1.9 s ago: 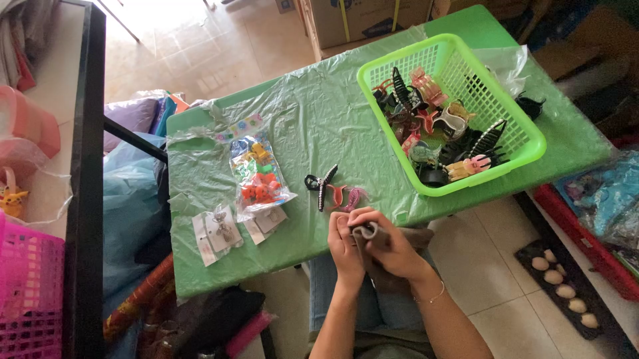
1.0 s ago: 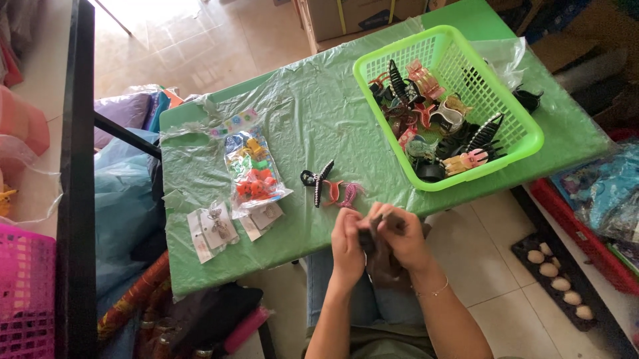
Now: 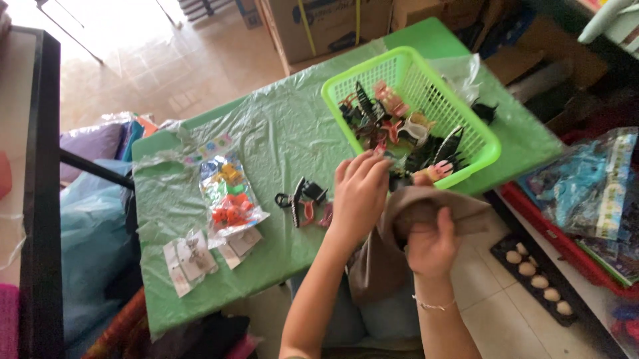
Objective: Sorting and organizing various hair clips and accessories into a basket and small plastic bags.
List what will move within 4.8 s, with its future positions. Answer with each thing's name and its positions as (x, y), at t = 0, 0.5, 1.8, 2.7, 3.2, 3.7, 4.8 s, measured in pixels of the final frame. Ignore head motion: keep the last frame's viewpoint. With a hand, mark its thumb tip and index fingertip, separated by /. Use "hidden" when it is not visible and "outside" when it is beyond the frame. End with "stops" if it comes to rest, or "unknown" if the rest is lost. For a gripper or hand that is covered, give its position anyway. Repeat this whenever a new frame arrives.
brown cleaning cloth: (391, 231) (410, 216) (360, 260) (364, 256) (364, 263) (368, 266) (361, 271)
translucent grey-green claw clip: hidden hidden (340, 236) (331, 237) (337, 238) (345, 234) (344, 248)
left hand: (385, 175)/(389, 162) (398, 161)/(391, 148) (314, 243)/(332, 233) (300, 255)/(323, 229) (313, 259)/(335, 237) (337, 244)/(341, 230) (344, 259)/(345, 242)
right hand: (447, 210)/(430, 181) (477, 199)/(470, 177) (340, 244)/(332, 212) (332, 260)/(323, 214) (325, 255)/(321, 214) (334, 241)/(335, 219) (350, 237)/(333, 236)

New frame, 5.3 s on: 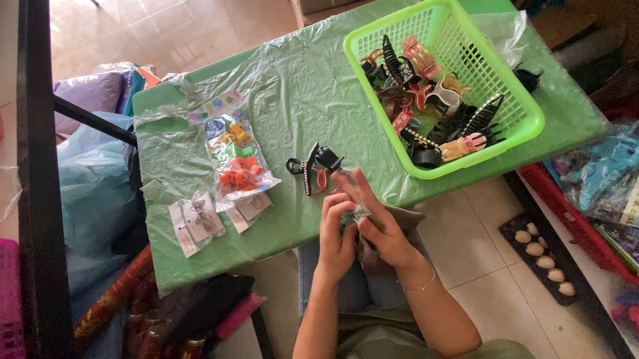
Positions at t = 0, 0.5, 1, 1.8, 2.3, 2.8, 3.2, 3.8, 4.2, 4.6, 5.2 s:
brown cleaning cloth: (377, 251) (374, 251) (377, 251) (375, 250) (377, 250) (380, 252) (383, 252) (382, 250) (383, 244) (460, 222) (452, 207)
translucent grey-green claw clip: (356, 214) (347, 214) (347, 201) (370, 198) (378, 197) (371, 204) (376, 205) (327, 190) (320, 176) stops
yellow claw clip: (452, 150) (452, 150) (452, 150) (452, 150) (452, 150) (452, 150) (452, 150) (452, 150) (452, 150) (458, 156) (433, 119)
pink claw clip: (473, 143) (473, 143) (473, 143) (473, 143) (473, 143) (473, 143) (473, 143) (473, 143) (473, 143) (476, 151) (449, 113)
left hand: (353, 225)/(354, 206) (333, 214)/(340, 203) (333, 205)/(335, 192) (364, 220)/(359, 200) (373, 219)/(363, 194) (362, 220)/(358, 202) (373, 223)/(362, 202) (325, 207)/(310, 192) (340, 183)/(323, 167) (454, 162)/(444, 155) (429, 104)/(429, 111)
right hand: (363, 222)/(354, 168) (355, 223)/(345, 176) (346, 223)/(338, 190) (359, 206)/(365, 179) (370, 202)/(368, 178) (377, 202)/(364, 169) (381, 199)/(370, 185) (364, 196)/(359, 172) (368, 194)/(374, 193) (549, 144)/(534, 144) (501, 118)/(490, 102)

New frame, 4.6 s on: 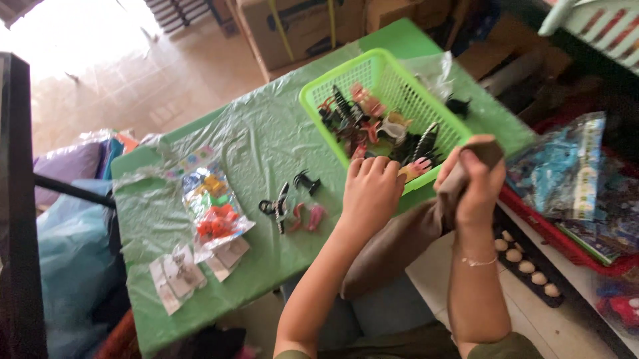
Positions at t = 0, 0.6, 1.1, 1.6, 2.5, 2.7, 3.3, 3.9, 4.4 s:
brown cleaning cloth: (414, 229) (410, 217) (399, 220) (398, 222) (396, 228) (393, 226) (370, 239) stops
yellow claw clip: (408, 172) (383, 142) (374, 133) (368, 131) (322, 155) (324, 160) (317, 212) (323, 223) (317, 229)
pink claw clip: (421, 165) (394, 135) (388, 136) (388, 133) hidden hidden (380, 141) stops
long black clip with pearls: (426, 142) hidden hidden hidden hidden (427, 123) (416, 137) stops
left hand: (403, 177)/(394, 172) (374, 130)/(377, 136) (378, 142)/(369, 130) (368, 133)/(366, 132) (317, 156)/(328, 150) (321, 163)/(331, 152) (298, 223)/(312, 215) (306, 234)/(320, 228) (298, 234)/(312, 228)
right hand: (469, 151)/(461, 153) (432, 135)/(424, 122) (390, 138)/(401, 123) (386, 138)/(398, 124) (394, 138)/(412, 124) (390, 145)/(402, 137) (316, 218)/(308, 199) (315, 232)/(314, 215) (316, 233)/(303, 217)

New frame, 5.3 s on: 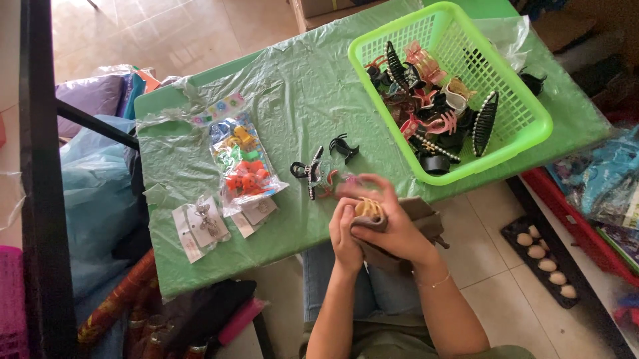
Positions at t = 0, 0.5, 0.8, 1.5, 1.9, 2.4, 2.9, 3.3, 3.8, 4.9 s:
brown cleaning cloth: (409, 227) (413, 227) (412, 230) (409, 228) (417, 233) (406, 233) (390, 237) (396, 239) (398, 237) (403, 252)
yellow claw clip: (366, 209) (368, 210) (363, 217) (363, 217) (376, 218) (370, 214) (350, 193) (370, 197) (387, 200) (378, 223)
left hand: (345, 206)/(362, 205) (345, 206)/(361, 204) (342, 206)/(357, 208) (336, 209)/(357, 210) (347, 212)/(367, 210) (352, 216)/(365, 201) (353, 206)/(343, 183) (368, 214)/(364, 193) (374, 218)/(367, 194) (364, 224)/(370, 200)
right hand: (352, 231)/(362, 176) (349, 230)/(356, 198) (352, 236)/(352, 197) (354, 237)/(355, 199) (364, 225)/(371, 203) (380, 224)/(372, 192) (394, 206)/(389, 207) (368, 219)/(374, 209) (384, 212)/(390, 162) (373, 241)/(361, 212)

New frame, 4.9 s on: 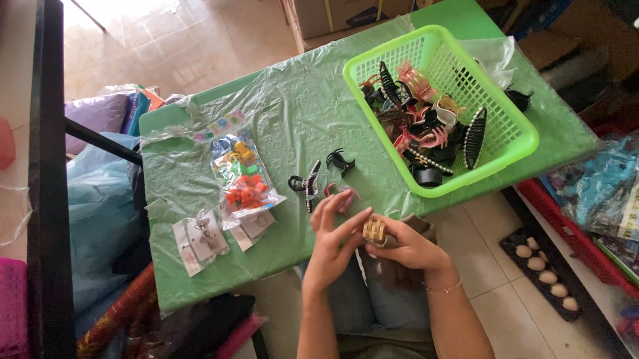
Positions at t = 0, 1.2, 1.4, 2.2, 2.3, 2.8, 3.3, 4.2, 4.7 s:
brown cleaning cloth: (399, 259) (390, 255) (383, 255) (405, 242) (406, 242) (408, 241) (392, 260) (402, 241) (411, 246)
yellow claw clip: (374, 231) (350, 220) (349, 220) (364, 224) (363, 223) (362, 218) (350, 232) (338, 229) (348, 240)
left hand: (360, 232)/(365, 208) (345, 226)/(344, 204) (344, 225)/(345, 203) (348, 229)/(355, 198) (346, 228)/(354, 198) (348, 223)/(348, 195) (340, 217)/(352, 201) (325, 239)/(329, 218) (338, 253)/(333, 228)
right hand: (369, 249)/(358, 221) (373, 237)/(369, 235) (368, 238)/(362, 233) (372, 230)/(359, 202) (373, 227)/(357, 209) (368, 222)/(355, 201) (361, 253)/(350, 213) (342, 246)/(334, 218) (361, 223)/(355, 226)

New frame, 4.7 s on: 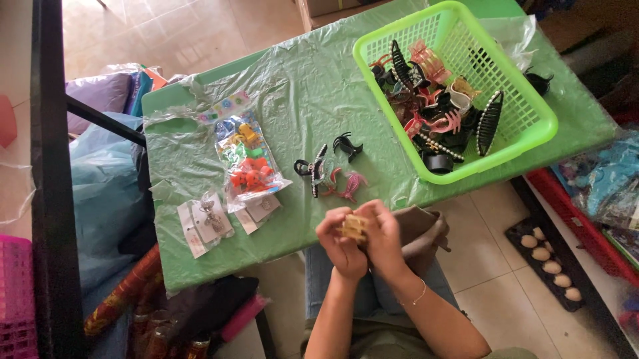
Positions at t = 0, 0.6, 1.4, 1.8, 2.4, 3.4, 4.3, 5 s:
brown cleaning cloth: (417, 235) (401, 225) (488, 186) (471, 195) (465, 207) (464, 205) (415, 252) (440, 230)
yellow claw clip: (353, 228) (357, 158) stops
dark claw clip with white edging: (459, 100) (459, 100) (455, 101) (461, 101) (452, 109) (429, 114) (377, 192) (353, 222)
translucent amber claw clip: (464, 88) (464, 88) (472, 90) (475, 91) (484, 100) (517, 91) (472, 117) (472, 117)
left hand: (344, 242)/(338, 216) (360, 166)/(351, 149) (462, 107)/(460, 79) (458, 117)/(459, 84) (470, 111)/(460, 92) (432, 97)/(434, 94) (354, 173)/(378, 158) (335, 195)/(361, 192)
right hand: (367, 212)/(360, 214) (434, 186)/(406, 186) (633, 143)/(603, 143) (536, 109)/(578, 77) (478, 110)/(502, 83) (534, 80)/(538, 75) (395, 198)/(382, 176) (382, 239)/(356, 224)

